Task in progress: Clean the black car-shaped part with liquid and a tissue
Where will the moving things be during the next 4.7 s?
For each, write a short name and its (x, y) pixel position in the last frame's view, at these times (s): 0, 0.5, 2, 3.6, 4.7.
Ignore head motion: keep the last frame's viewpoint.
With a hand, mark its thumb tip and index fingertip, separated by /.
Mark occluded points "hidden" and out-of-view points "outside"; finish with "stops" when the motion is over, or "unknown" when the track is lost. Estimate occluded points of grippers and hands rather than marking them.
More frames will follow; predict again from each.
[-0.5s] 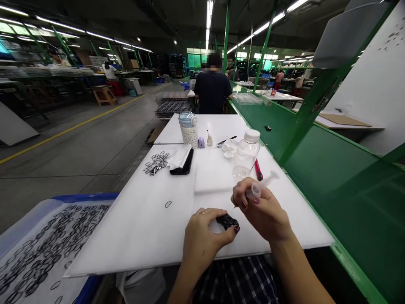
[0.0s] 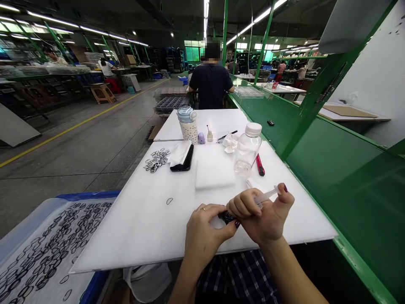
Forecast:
clear plastic syringe: (263, 198) (262, 198) (256, 148) (219, 163) (219, 163)
white wiping tissue: (249, 184) (249, 184) hidden (265, 195) (249, 224)
small black-rimmed window piece: (170, 201) (170, 201) (170, 201) (164, 201) (217, 213)
left hand: (232, 222)/(234, 213) (232, 221)/(233, 214) (233, 228)/(231, 210) (160, 202)/(166, 198) (219, 214)/(224, 211)
right hand: (279, 182)/(262, 216) (278, 183)/(260, 217) (266, 140)/(243, 168) (275, 170)/(273, 178) (234, 215)/(238, 222)

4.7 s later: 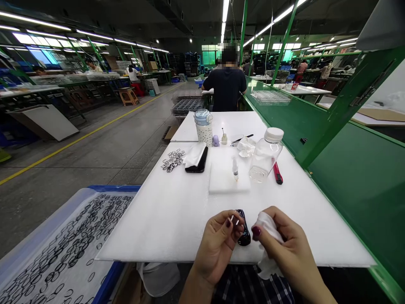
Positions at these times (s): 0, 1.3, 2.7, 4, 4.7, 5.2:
white wiping tissue: (268, 236) (252, 227) (261, 226) (259, 224) (258, 231) (257, 231)
small black-rimmed window piece: (234, 220) (241, 222) (251, 227) hidden hidden hidden
left hand: (236, 221)/(240, 218) (241, 227)/(238, 220) (242, 232)/(247, 222) (242, 246)/(250, 214) (243, 235)/(247, 219) (242, 236)/(248, 220)
right hand: (252, 224)/(255, 233) (254, 234)/(246, 228) (255, 221)/(250, 225) (262, 234)/(257, 228) (264, 241)/(256, 230) (265, 241)/(256, 231)

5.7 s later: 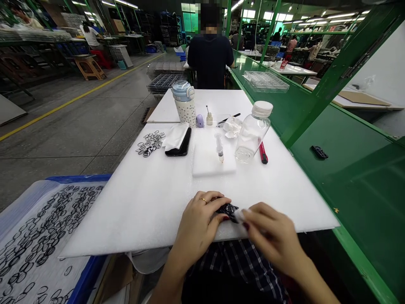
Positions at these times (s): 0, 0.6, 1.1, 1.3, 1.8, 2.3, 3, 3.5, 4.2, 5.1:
black car-shaped part: (228, 210) (230, 210) (286, 199) hidden hidden hidden hidden hidden hidden hidden
black car-shaped part: (319, 152) (319, 152) (319, 152) (319, 152) (349, 158) (301, 165) (231, 215) (231, 205) stops
clear plastic syringe: (220, 148) (220, 148) (220, 148) (220, 148) (220, 148) (220, 148) (238, 151) (277, 185) (274, 186) (286, 135)
white wiping tissue: (240, 216) (272, 193) stops
left hand: (222, 211)/(232, 200) (225, 208)/(233, 200) (225, 217)/(226, 195) (224, 217)/(228, 202) (223, 215)/(227, 202) (221, 215)/(223, 190) (232, 227)/(234, 198) (236, 209)/(237, 194) stops
right hand: (251, 218)/(240, 209) (239, 216)/(234, 209) (277, 214)/(279, 189) unknown

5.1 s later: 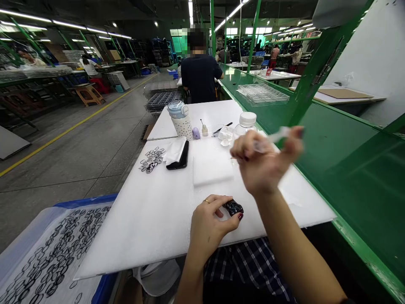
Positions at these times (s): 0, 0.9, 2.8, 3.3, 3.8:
black car-shaped part: (233, 208) (233, 215) stops
clear plastic syringe: (266, 142) (221, 159) stops
white wiping tissue: (292, 196) (262, 189) (274, 192) (272, 192) (283, 193)
bunch of black-rimmed window pieces: hidden hidden (47, 272) (147, 200) (164, 201)
left hand: (237, 215)/(234, 200) (236, 230)/(235, 202) (57, 260)/(52, 264) (153, 198)/(155, 200) (171, 199)/(171, 199)
right hand: (280, 132)/(247, 162) (261, 191)/(257, 188) (273, 178)/(275, 183) (275, 178)/(275, 185) (297, 178)/(298, 189)

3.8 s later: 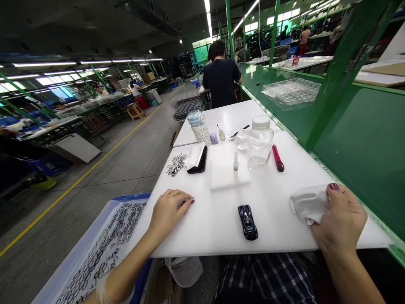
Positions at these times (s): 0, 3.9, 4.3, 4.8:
white wiping tissue: (309, 203) (301, 153) (319, 182) (242, 209)
left hand: (191, 200)/(192, 199) (233, 210)/(237, 206) (234, 210)/(238, 207) (236, 213)/(237, 209)
right hand: (328, 187)/(330, 200) (324, 122)/(322, 134) (353, 160)/(346, 170) (242, 219)/(234, 211)

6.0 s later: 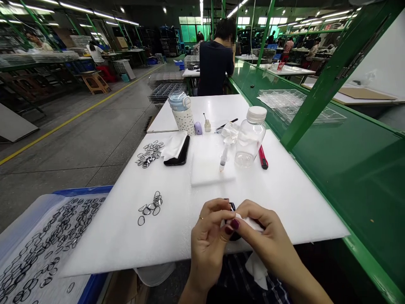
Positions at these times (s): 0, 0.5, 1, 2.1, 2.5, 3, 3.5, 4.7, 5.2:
white wiping tissue: (252, 228) (245, 231) (231, 225) (253, 224) (252, 224) (238, 227) (245, 210) (240, 215) (285, 217)
small black-rimmed window piece: (229, 221) (225, 221) (221, 223) (232, 220) hidden hidden hidden hidden hidden
left hand: (229, 223)/(234, 218) (223, 224)/(224, 216) (225, 225)/(223, 218) (233, 229)/(234, 213) (229, 226)/(232, 211) (229, 235)/(235, 213) (231, 233)/(233, 210) stops
right hand: (231, 222)/(230, 230) (229, 225)/(233, 237) (236, 236)/(226, 229) (244, 222)/(242, 225) (243, 222)/(242, 225) (243, 235)/(235, 227) (250, 216)/(244, 210) (246, 222)/(239, 214) (270, 214)/(270, 207)

